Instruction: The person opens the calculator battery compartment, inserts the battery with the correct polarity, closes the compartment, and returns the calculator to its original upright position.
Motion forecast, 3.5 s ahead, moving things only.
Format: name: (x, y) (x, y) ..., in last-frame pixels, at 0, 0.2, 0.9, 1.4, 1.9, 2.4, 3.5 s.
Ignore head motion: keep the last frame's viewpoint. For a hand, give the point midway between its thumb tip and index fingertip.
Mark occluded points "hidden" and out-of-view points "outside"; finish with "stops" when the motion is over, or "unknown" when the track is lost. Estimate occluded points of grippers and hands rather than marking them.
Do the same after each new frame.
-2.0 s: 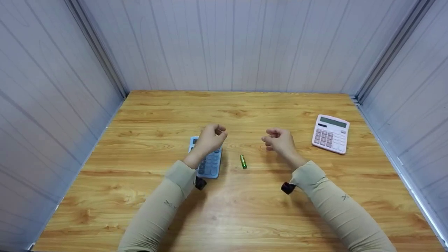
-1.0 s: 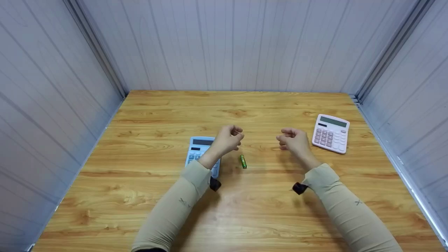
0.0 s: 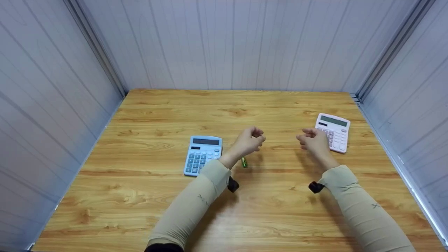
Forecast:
left hand: (262, 134) (267, 134) (278, 133) (284, 135) (293, 136) (301, 138) (305, 142)
right hand: (297, 132) (301, 131) (314, 126) (326, 123) (338, 121) (344, 120) (344, 125)

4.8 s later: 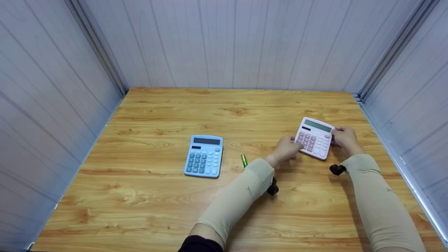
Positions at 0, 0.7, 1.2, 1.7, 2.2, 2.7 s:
pink calculator: (314, 138) (309, 130) (304, 127) (297, 123) (289, 121) (282, 123)
left hand: (297, 141) (289, 136) (284, 132) (277, 126) (267, 123) (259, 123)
right hand: (333, 128) (327, 121) (322, 117) (316, 114) (309, 113) (302, 117)

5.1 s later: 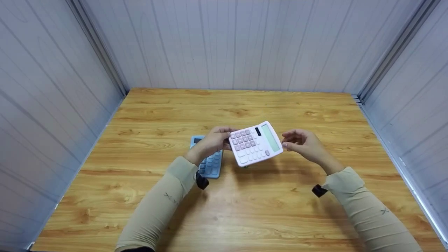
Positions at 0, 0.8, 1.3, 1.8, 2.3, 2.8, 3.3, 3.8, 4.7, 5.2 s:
left hand: (234, 132) (235, 135) (235, 137) (241, 139) (239, 127) (247, 136) (247, 134) (245, 135) stops
right hand: (281, 139) (272, 144) (270, 152) (272, 144) (273, 141) (275, 136) (273, 134) (271, 134) (270, 133) (266, 132)

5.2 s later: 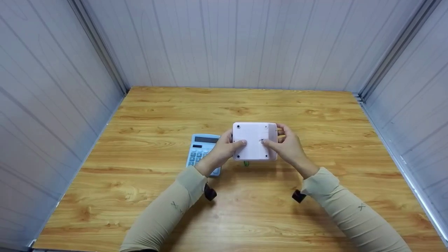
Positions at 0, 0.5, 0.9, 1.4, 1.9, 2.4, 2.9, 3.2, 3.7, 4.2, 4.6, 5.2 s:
pink battery cover: (269, 139) (269, 138) (270, 139) (270, 139) (270, 139) (271, 139) (271, 139) (270, 139) (269, 139) (270, 139) (277, 137) (287, 134)
right hand: (267, 131) (266, 131) (267, 132) (267, 133) (267, 133) (269, 132) (267, 134) (266, 135) (264, 137) (267, 135) (274, 131) (282, 130)

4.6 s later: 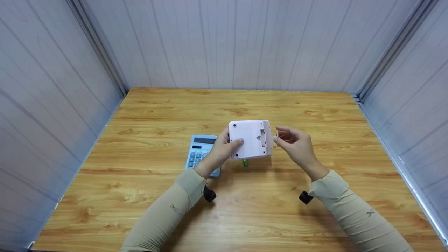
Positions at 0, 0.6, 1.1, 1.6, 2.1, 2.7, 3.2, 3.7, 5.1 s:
pink calculator: (250, 139) (248, 138) (247, 138) (247, 138) (246, 138) (246, 138) (246, 138) (246, 138) (241, 135)
pink battery cover: (277, 137) (287, 134) (294, 135) (301, 136) (306, 139) (309, 145) (310, 150) (310, 152) (312, 155)
left hand: (239, 131) (237, 130) (236, 131) (235, 130) (235, 130) (235, 130) (234, 130) (234, 130) (229, 127)
right hand: (273, 132) (281, 130) (289, 132) (297, 133) (302, 138) (303, 143) (304, 147) (305, 150) (303, 144)

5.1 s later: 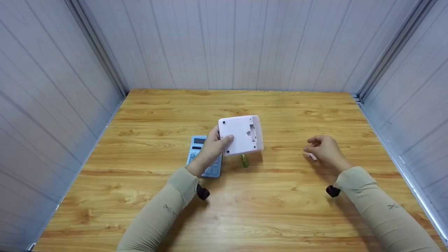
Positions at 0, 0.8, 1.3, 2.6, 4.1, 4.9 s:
pink calculator: (241, 135) (226, 129) (215, 127) (203, 127) (205, 127) (210, 127)
green battery: (244, 161) (244, 161) (244, 161) (244, 161) (246, 160) (253, 146)
left hand: (229, 128) (215, 124) (204, 121) (190, 122) (193, 122) (198, 122)
right hand: (303, 144) (286, 143) (272, 144) (244, 155) (243, 157) (248, 144)

